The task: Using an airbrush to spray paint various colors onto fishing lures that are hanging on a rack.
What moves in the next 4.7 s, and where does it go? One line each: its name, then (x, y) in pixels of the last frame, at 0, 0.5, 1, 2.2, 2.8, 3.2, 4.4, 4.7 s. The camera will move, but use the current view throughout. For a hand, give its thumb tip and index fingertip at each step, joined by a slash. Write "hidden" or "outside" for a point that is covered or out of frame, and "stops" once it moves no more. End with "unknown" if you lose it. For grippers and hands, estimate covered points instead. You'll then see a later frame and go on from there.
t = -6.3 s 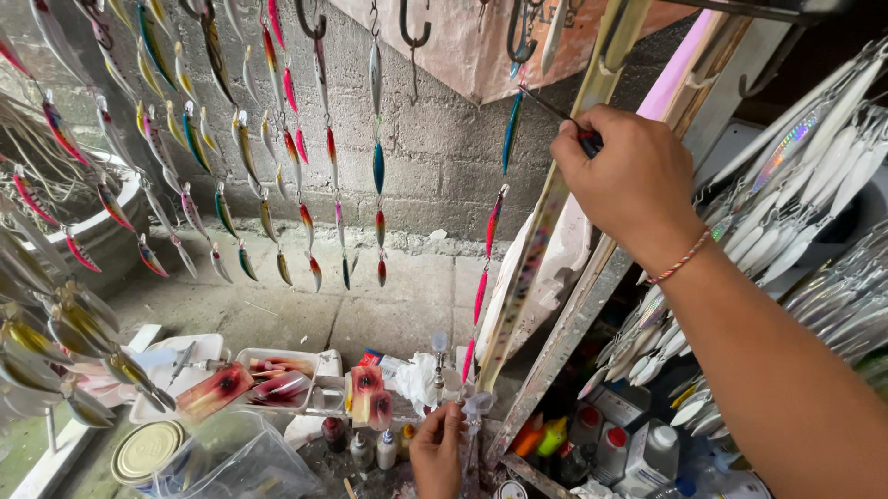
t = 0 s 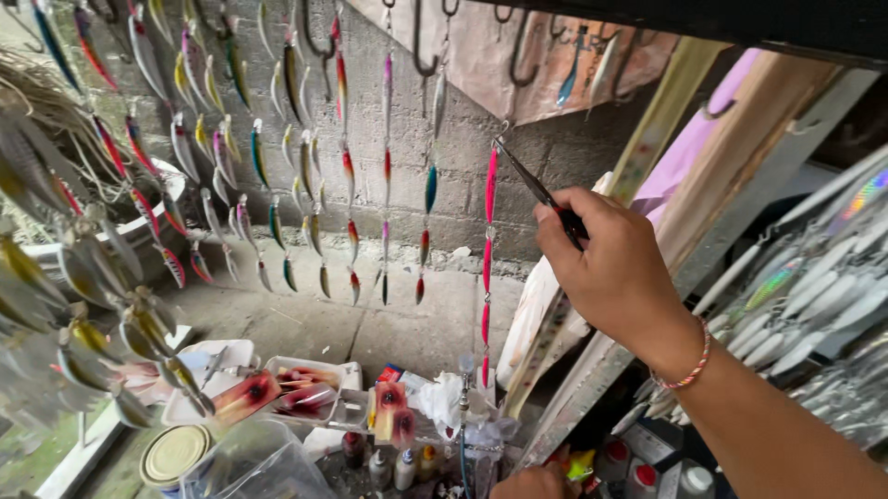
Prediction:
chain of pink striped lures: (488, 263) (537, 222) (527, 225) (525, 252) (528, 288) (527, 291) (528, 291) (535, 285)
black-handled pliers: (541, 191) (605, 161) (588, 161) (534, 318) (553, 373) (552, 375) (551, 373) (565, 366)
left hand: (577, 483)/(558, 475) (573, 493)/(550, 488) (569, 494)/(544, 491) (481, 448)/(487, 453) (496, 451)/(504, 444) (505, 456)/(510, 446) (509, 462)/(511, 453) (494, 464)/(483, 437)
right hand: (540, 216)/(547, 225) (600, 179)/(609, 212) (584, 179)/(590, 207) (502, 313)/(500, 316) (512, 379)/(504, 378) (509, 378)/(500, 377) (509, 381)/(500, 379) (533, 379)/(523, 352)

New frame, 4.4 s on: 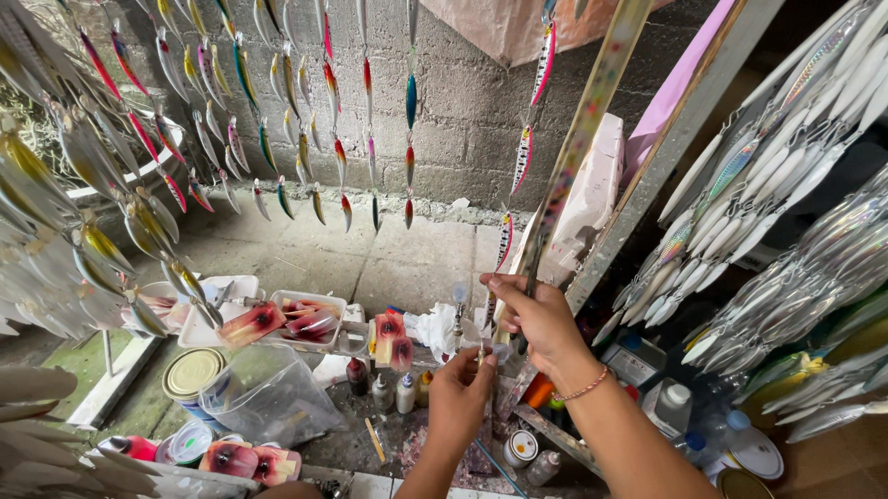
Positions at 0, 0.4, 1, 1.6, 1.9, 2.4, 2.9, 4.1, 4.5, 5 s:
airbrush with plastic cup: (459, 319) (459, 319) (459, 319) (463, 316) (479, 281) (611, 135) (614, 121) (626, 72) (637, 43) (607, 108)
left hand: (493, 360)/(496, 354) (481, 365)/(472, 345) (466, 335)/(467, 327) (470, 332)/(465, 322) (461, 334)/(457, 320) (481, 321)/(476, 313) (471, 321)/(466, 309) (486, 324)/(481, 314) stops
right hand: (493, 285)/(485, 285) (516, 285)/(508, 265) (462, 470)/(469, 445) (457, 326)/(447, 311) (478, 281)/(474, 279) (606, 135)/(613, 108) (610, 129)/(620, 95) (618, 79)/(639, 63) (633, 47)/(646, 33) (602, 111)/(617, 93)

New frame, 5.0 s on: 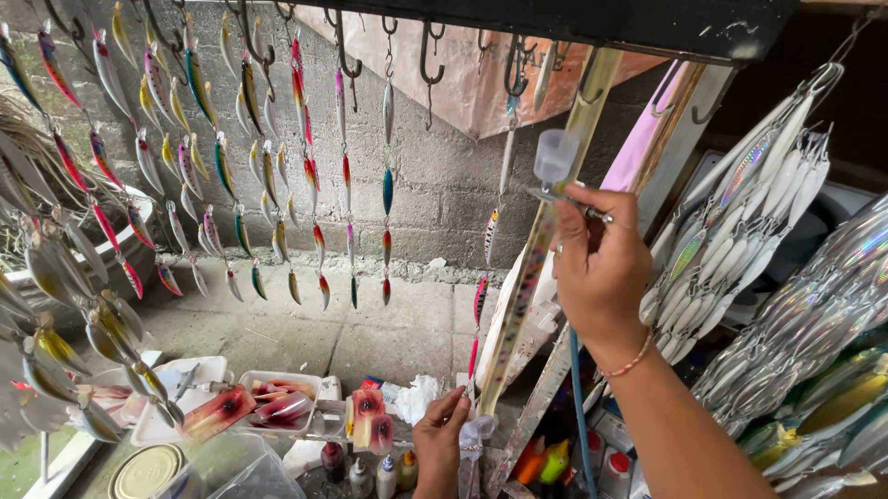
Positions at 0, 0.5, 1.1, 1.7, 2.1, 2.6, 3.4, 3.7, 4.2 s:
airbrush with plastic cup: (566, 202) (578, 160) (558, 208) (555, 217) (575, 178) (592, 152) (577, 196) (579, 173) (575, 137)
right hand: (562, 210)/(574, 193) (574, 163)/(583, 145) (558, 219)/(571, 201) (554, 225)/(566, 208) (575, 186)/(587, 173) (589, 160)/(595, 151) (576, 203)/(589, 193) (578, 177)/(595, 169) (572, 131)/(586, 127)

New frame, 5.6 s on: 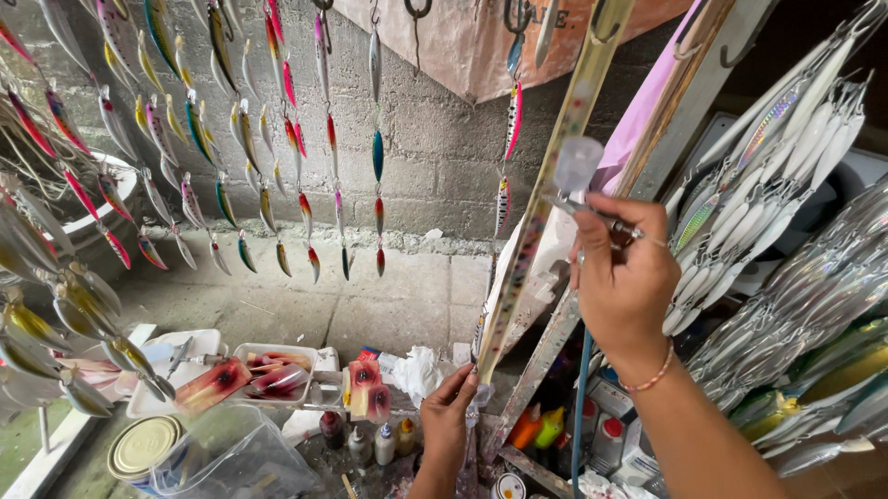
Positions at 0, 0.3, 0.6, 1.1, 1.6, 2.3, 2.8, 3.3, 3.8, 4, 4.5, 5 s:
airbrush with plastic cup: (590, 215) (572, 248) (585, 223) (569, 246) (562, 269) (566, 264) (556, 280) (569, 267) (577, 188) (568, 202) (560, 276) (572, 269)
right hand: (582, 223)/(589, 210) (569, 258)/(581, 244) (574, 232)/(588, 216) (562, 257)/(580, 241) (557, 275)/(569, 257) (558, 270)/(571, 255) (553, 286)/(561, 267) (561, 277)/(573, 262) (568, 192)/(581, 184) (561, 203)/(571, 192) (556, 283)/(565, 266) (563, 277)/(575, 259)

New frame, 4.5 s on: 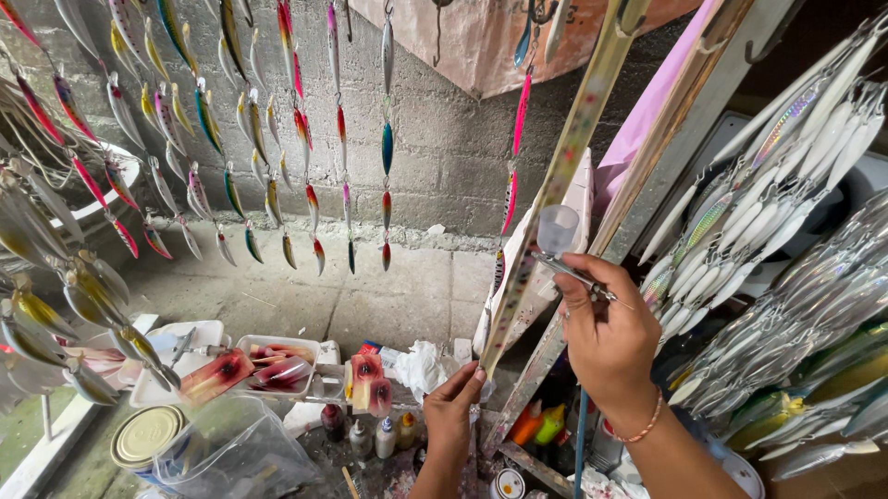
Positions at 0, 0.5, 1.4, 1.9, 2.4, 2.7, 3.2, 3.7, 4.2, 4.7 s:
airbrush with plastic cup: (570, 273) (582, 266) (566, 344) (563, 346) (571, 334) (576, 313) (567, 339) (562, 353) (570, 341) (579, 313)
left hand: (482, 376)/(476, 363) (485, 379)/(478, 366) (484, 384)/(482, 370) (486, 385)/(485, 372) (496, 392)/(490, 374) stops
right hand: (566, 280)/(575, 262) (573, 274)/(586, 256) (562, 360)/(570, 336) (559, 360)/(564, 339) (564, 348)/(574, 330) (569, 326)/(582, 311) (558, 350)/(568, 331) (557, 364)/(562, 343) (564, 354)/(573, 337) (571, 327)/(581, 313)

